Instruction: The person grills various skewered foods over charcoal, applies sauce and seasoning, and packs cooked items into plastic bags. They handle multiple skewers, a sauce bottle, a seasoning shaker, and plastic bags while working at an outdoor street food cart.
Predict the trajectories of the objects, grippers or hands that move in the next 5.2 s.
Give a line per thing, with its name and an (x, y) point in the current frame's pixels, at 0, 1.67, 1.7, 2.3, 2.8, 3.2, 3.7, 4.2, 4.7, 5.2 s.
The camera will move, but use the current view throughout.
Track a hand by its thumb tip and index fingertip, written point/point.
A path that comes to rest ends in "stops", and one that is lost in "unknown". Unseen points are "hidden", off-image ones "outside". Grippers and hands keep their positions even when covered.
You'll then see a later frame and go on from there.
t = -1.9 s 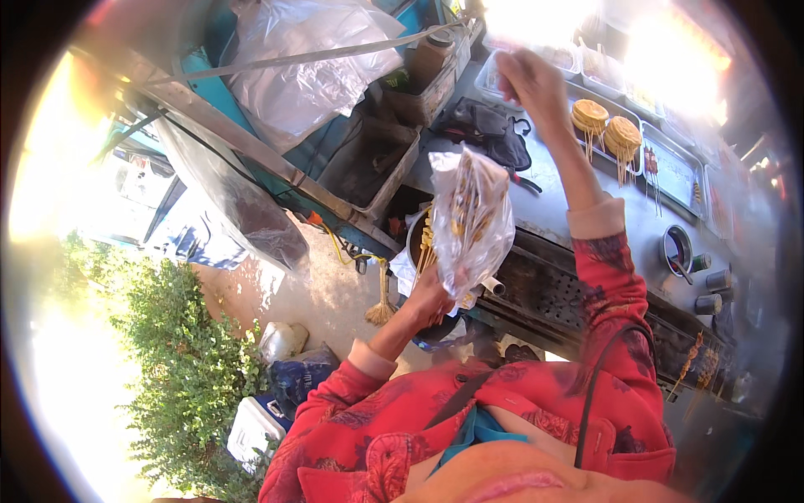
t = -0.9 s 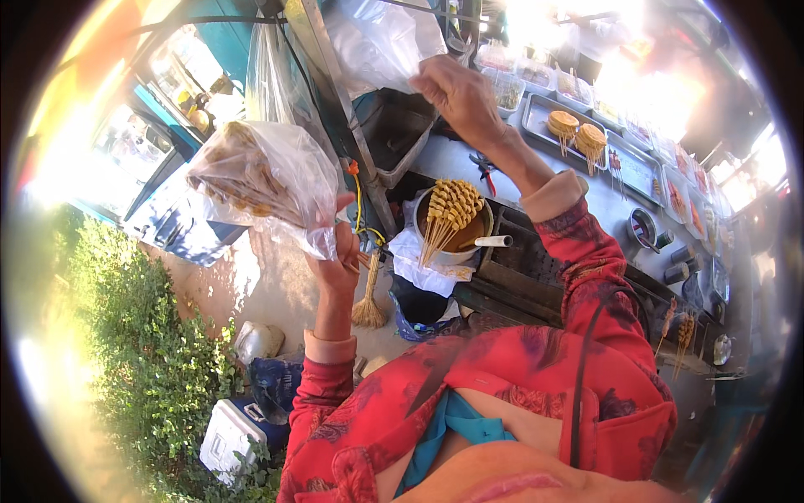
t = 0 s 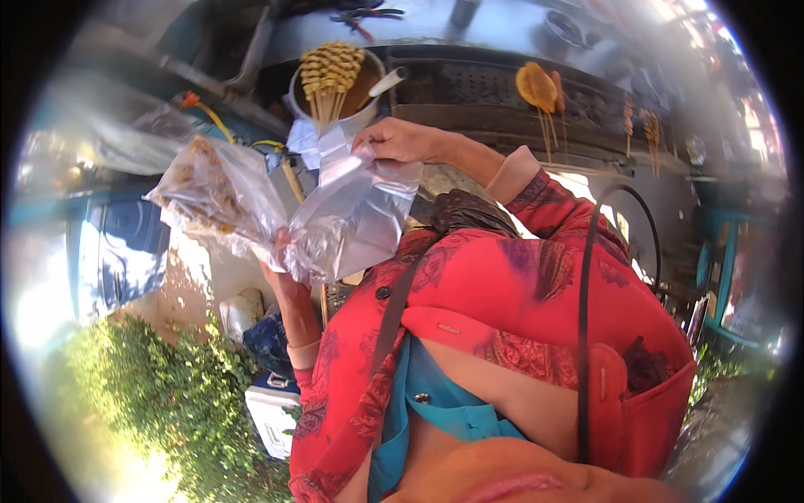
clear plastic bag of cooked skewers: (220, 195) (657, 165) (657, 162) (686, 166) (700, 170) (703, 142) (720, 169) (722, 183) (728, 182) (719, 164)
thin translucent plastic carrier bag: (352, 216) hidden hidden (655, 214) (681, 228) (709, 213) (720, 171) (732, 177) (733, 176) (720, 161)
left hand: (284, 232)/(276, 221) (641, 200)/(640, 198) (642, 199)/(641, 197) (682, 202)/(678, 206) (693, 204)/(691, 205) (695, 172)/(695, 170) (709, 189)/(709, 179) (710, 195)/(712, 185) (720, 192)/(713, 189) (715, 189)/(710, 182)
right hand: (355, 152)/(363, 163) (643, 203)/(645, 201) (645, 205)/(646, 202) (670, 232)/(666, 232) (690, 237)/(691, 225) (722, 213)/(717, 210) (731, 166)/(725, 166) (742, 171)/(740, 165) (733, 189)/(731, 182) (729, 182)/(735, 170)

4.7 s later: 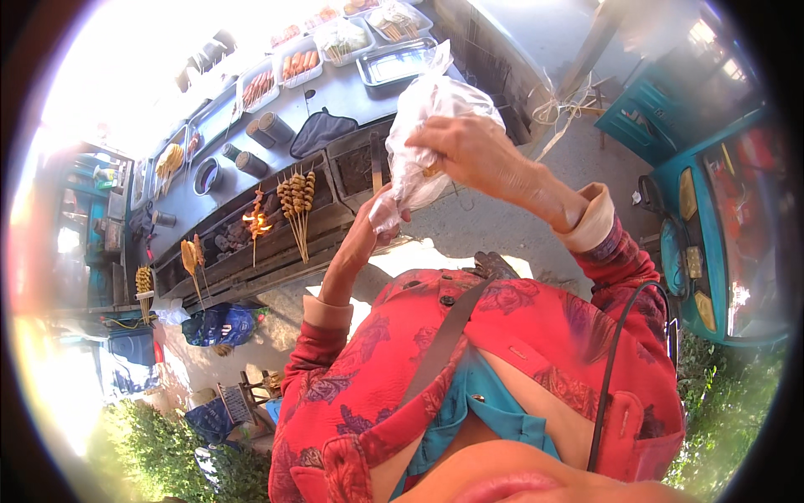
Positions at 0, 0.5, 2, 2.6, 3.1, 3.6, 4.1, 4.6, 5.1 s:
clear plastic bag of cooked skewers: (425, 151) (388, 138) (289, 80) hidden hidden hidden hidden hidden hidden
thin translucent plastic carrier bag: (440, 119) (390, 130) (288, 78) hidden hidden hidden hidden hidden hidden
skewer of orange meat chunks: (256, 214) (256, 214) (256, 214) (256, 214) (239, 217) (237, 223) stops
steel seasoning shaker: (251, 165) (251, 165) (251, 165) (251, 165) (251, 165) (251, 165) (251, 165) (254, 169) (197, 179)
left hand: (393, 199)/(406, 197) (380, 205)/(382, 195) (306, 85)/(318, 77) (268, 277)/(256, 274) (257, 274)/(265, 273) (251, 278)/(258, 280) (247, 292)/(254, 289) (301, 326)/(306, 323) (262, 295)/(268, 291)
right hand: (428, 157)/(411, 147) (465, 136)/(460, 95) (296, 39)/(297, 45) outside (305, 25)/(302, 19) (297, 40)/(293, 33) (265, 89)/(254, 81) (260, 170)/(251, 160) (217, 156)/(213, 161)

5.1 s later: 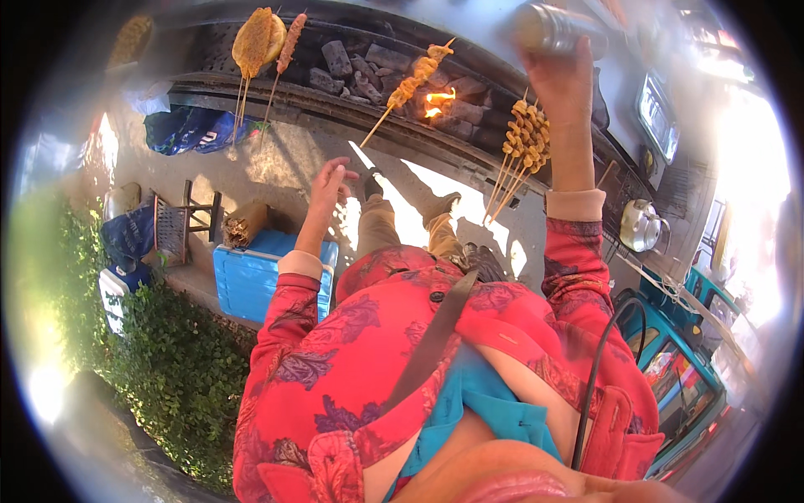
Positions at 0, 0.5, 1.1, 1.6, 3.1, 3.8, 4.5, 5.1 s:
skewer of orange meat chunks: (416, 78) (416, 78) (434, 75) (473, 106) (468, 109) (475, 102) stops
steel seasoning shaker: (559, 31) (510, 33) (562, 80) (564, 93) (536, 105) (545, 81) (546, 75) (527, 52)
left hand: (341, 166)/(347, 161) (346, 157)/(354, 154) (376, 140)/(388, 134) (417, 162)/(425, 158) stops
right hand: (602, 53)/(555, 16) (535, 48)/(512, 30) (576, 92)/(553, 68) (568, 93)/(552, 74) (539, 107)/(530, 89) (550, 79)/(545, 72) (550, 74)/(543, 68) (529, 46)/(545, 30)

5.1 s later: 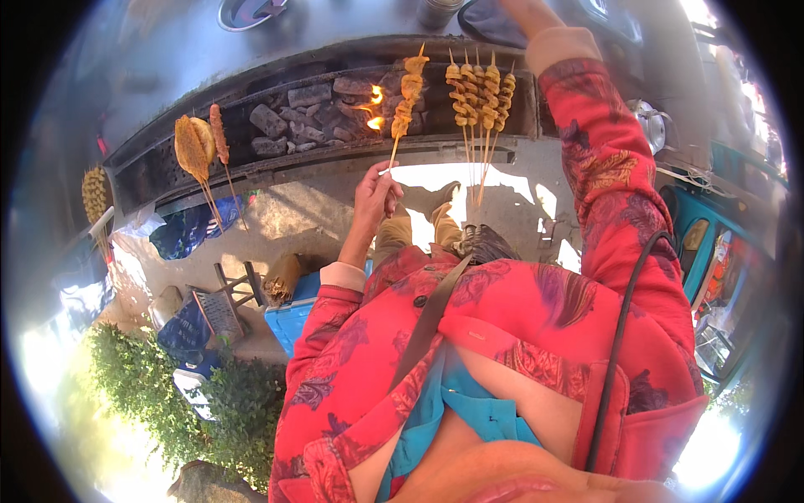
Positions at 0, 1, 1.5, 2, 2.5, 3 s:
left hand: (388, 172)/(396, 165) (376, 182)/(391, 176) (375, 188)/(389, 182) (379, 177)/(386, 168) (394, 172)/(404, 166) (392, 169)/(401, 165)
right hand: (434, 6)/outside (468, 71)/(459, 59) (465, 70)/(459, 57) unknown

